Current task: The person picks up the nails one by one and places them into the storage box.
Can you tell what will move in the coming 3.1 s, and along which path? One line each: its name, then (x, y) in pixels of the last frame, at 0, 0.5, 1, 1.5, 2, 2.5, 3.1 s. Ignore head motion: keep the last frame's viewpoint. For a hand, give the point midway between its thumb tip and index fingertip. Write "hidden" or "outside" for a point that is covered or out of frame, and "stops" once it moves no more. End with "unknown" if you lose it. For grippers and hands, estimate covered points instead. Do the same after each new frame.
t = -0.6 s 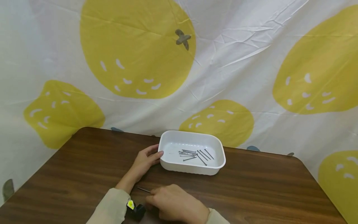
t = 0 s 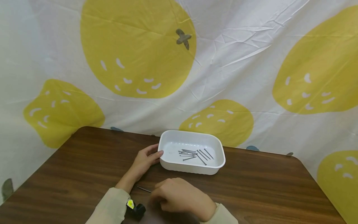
long steel nail: hidden (164, 187) (183, 164) (184, 156) hidden hidden hidden
right hand: (163, 197) (171, 182) (182, 161) (185, 151) (183, 155) (185, 154) (183, 151)

